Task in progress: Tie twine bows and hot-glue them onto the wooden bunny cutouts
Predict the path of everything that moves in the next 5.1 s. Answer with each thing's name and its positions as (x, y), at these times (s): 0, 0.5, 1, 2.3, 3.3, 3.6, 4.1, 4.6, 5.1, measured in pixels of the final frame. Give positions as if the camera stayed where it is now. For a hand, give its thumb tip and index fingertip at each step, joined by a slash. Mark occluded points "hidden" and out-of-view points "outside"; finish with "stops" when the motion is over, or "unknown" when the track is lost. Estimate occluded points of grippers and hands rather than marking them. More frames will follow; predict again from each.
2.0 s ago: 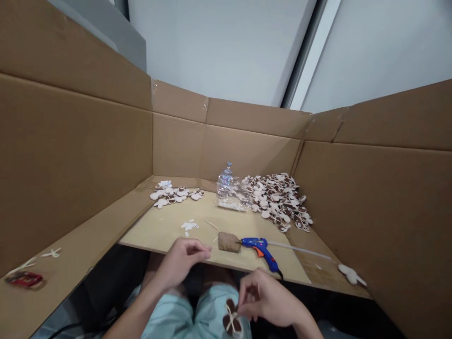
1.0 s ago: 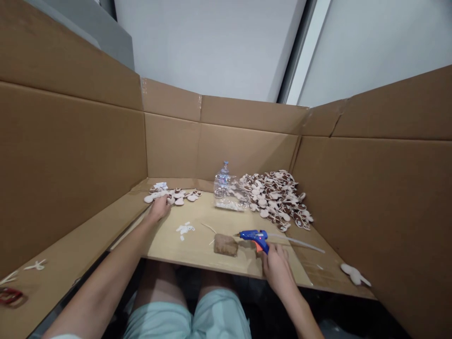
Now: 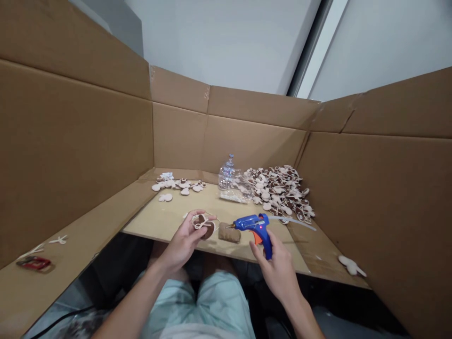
blue hot glue gun: (256, 227) (250, 232) (251, 232) (253, 234) (258, 237) stops
brown and white bunny cutout: (203, 226) (209, 232) (209, 232) (177, 213) (185, 217) (193, 221) (202, 223) (203, 225) (204, 229)
small white label: hidden hidden hidden hidden (202, 244) (212, 244) (212, 237) stops
left hand: (207, 226)/(203, 214) (212, 231)/(207, 223) (211, 230)/(208, 223) (182, 207)/(180, 203) (187, 213)/(180, 213) (194, 219)/(195, 220) (204, 230)/(209, 224) (208, 235)/(211, 229) (209, 238)/(209, 233)
right hand: (254, 241)/(259, 228) (251, 248)/(255, 231) (253, 248)/(257, 232) (241, 245)/(241, 236) (204, 244)/(212, 240) (214, 245)/(221, 241) (217, 240)/(219, 237) (217, 239)/(219, 236) (213, 238)/(223, 234)

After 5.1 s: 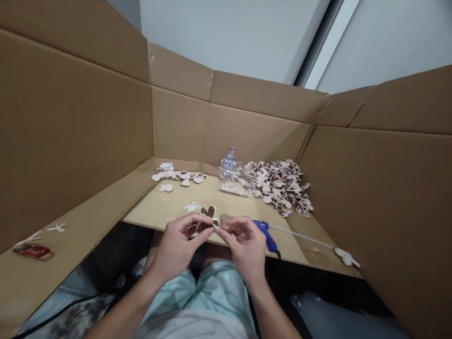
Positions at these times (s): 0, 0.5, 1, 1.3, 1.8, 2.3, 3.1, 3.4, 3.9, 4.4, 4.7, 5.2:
blue hot glue gun: (263, 230) (263, 230) (263, 230) (263, 230) (259, 227) (264, 215) (259, 226) (259, 226) (266, 241) (280, 246) (291, 257) (272, 233)
brown and white bunny cutout: (209, 220) (211, 227) (231, 257) (247, 227) hidden hidden hidden hidden hidden hidden hidden hidden
brown and white bunny cutout: (166, 187) (166, 187) (166, 187) (166, 187) (167, 186) (186, 190) (219, 217) (219, 219) (241, 241) (253, 261) (255, 263) (228, 235)
left hand: (214, 229)/(214, 224) (221, 241)/(211, 234) (237, 287)/(233, 269) (200, 216)/(201, 221) (175, 188)/(172, 184) (184, 190)/(184, 182) (218, 223)/(212, 223) (216, 225)/(220, 224) (238, 251)/(231, 253) (253, 266)/(254, 262) (257, 278)/(253, 258) (233, 248)/(232, 233)
right hand: (218, 229)/(228, 225) (231, 243)/(232, 227) (235, 260)/(233, 261) (260, 243)/(257, 231) (264, 236)/(263, 233) (270, 228)/(268, 218) (255, 242)/(259, 227) (256, 242)/(259, 230) (254, 253)/(256, 250) (255, 258)/(260, 260) (259, 260)/(261, 261) (269, 246)/(273, 234)

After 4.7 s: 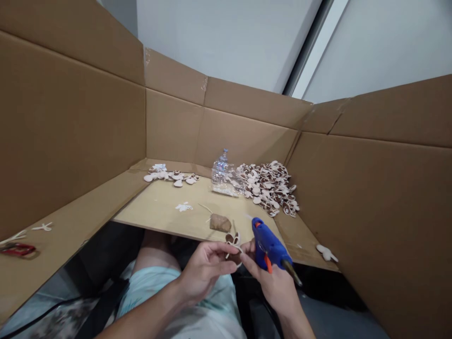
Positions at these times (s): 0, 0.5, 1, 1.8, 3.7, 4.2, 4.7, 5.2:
blue hot glue gun: (268, 247) (253, 228) (254, 226) (258, 224) (235, 234) stops
brown and white bunny cutout: (234, 250) (211, 227) (213, 226) (213, 226) (161, 199) (162, 200) (164, 203) (166, 203)
left hand: (239, 267)/(236, 251) (219, 242)/(218, 228) (213, 236)/(218, 226) (214, 235)/(219, 226) (173, 204)/(178, 196) (174, 206)/(179, 197) (176, 208)/(182, 202) (180, 211)/(187, 204)
right hand: (242, 252)/(244, 254) (252, 241)/(257, 230) (256, 240)/(260, 227) (261, 239)/(265, 226) unknown

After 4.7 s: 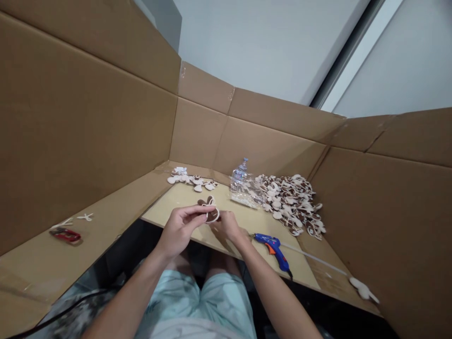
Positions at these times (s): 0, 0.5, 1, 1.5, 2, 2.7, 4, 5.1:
blue hot glue gun: (273, 247) (273, 247) (273, 247) (273, 247) (273, 247) (273, 247) (270, 235) (275, 238)
brown and white bunny cutout: (210, 210) (214, 211) (218, 216) (220, 218) (223, 222) (231, 248) hidden hidden
brown and white bunny cutout: hidden hidden hidden hidden hidden hidden (198, 180) (237, 230)
left hand: (209, 215)/(215, 208) (215, 218)/(222, 212) (218, 224)/(228, 219) (221, 226)/(230, 220) (228, 236)/(232, 230) (239, 270)/(234, 263) (205, 182)/(203, 179) (243, 244)/(243, 228)

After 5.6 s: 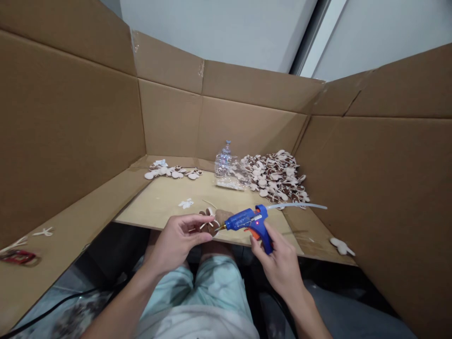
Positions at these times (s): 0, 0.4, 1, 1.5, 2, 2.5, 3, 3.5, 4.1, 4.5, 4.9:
brown and white bunny cutout: (209, 223) (209, 224) (186, 207) (164, 203) (157, 201) (160, 203) (164, 204) (165, 204) (166, 207) (167, 207) (172, 211)
small white label: hidden hidden hidden hidden hidden (188, 202) (192, 203) (191, 206) (191, 210) (193, 210) (193, 216)
left hand: (214, 236)/(215, 220) (213, 237)/(214, 220) (192, 217)/(191, 203) (172, 211)/(171, 196) (163, 209)/(165, 195) (164, 211)/(168, 197) (168, 213)/(172, 200) (168, 214)/(173, 201) (170, 215)/(175, 202) (170, 215)/(174, 202) (176, 221)/(181, 206)
right hand: (254, 237)/(253, 224) (255, 236)/(255, 223) (256, 226)/(257, 225) (208, 219)/(206, 213) (186, 206)/(189, 202) (187, 200)/(189, 199) (191, 199)/(192, 199) (191, 199)/(192, 201) (190, 208)/(194, 209) (192, 208)/(192, 207) (195, 211)/(196, 209)

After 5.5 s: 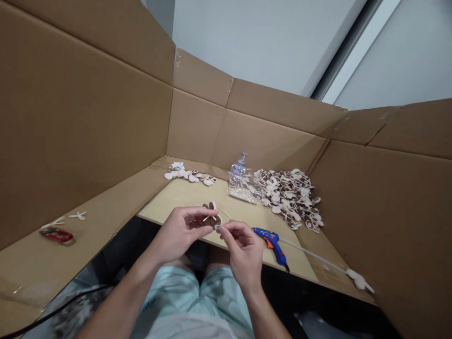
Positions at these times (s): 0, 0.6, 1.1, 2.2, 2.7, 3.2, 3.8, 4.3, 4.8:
brown and white bunny cutout: (213, 217) (215, 219) (220, 223) (240, 238) hidden hidden hidden hidden hidden
small bunch of bunny cutouts: (190, 176) (190, 176) (190, 176) (190, 176) (197, 174) (196, 189) (202, 187) stops
brown and white bunny cutout: hidden hidden hidden hidden hidden hidden (199, 171) (201, 166) (213, 170)
small white label: (218, 228) (219, 228) (223, 230) (242, 246) hidden hidden hidden hidden hidden
left hand: (216, 229)/(219, 214) (220, 232)/(222, 220) (224, 233)/(228, 222) (236, 250)/(231, 236) (188, 168)/(187, 165) (197, 178)/(195, 183) (199, 179)/(199, 178) (201, 167)/(200, 164) (226, 190)/(222, 190)
right hand: (221, 228)/(223, 229) (222, 227)/(226, 229) (226, 235)/(231, 221) (243, 229)/(243, 234) (270, 198)/(268, 196) (203, 175)/(203, 172) (228, 180)/(231, 182) unknown

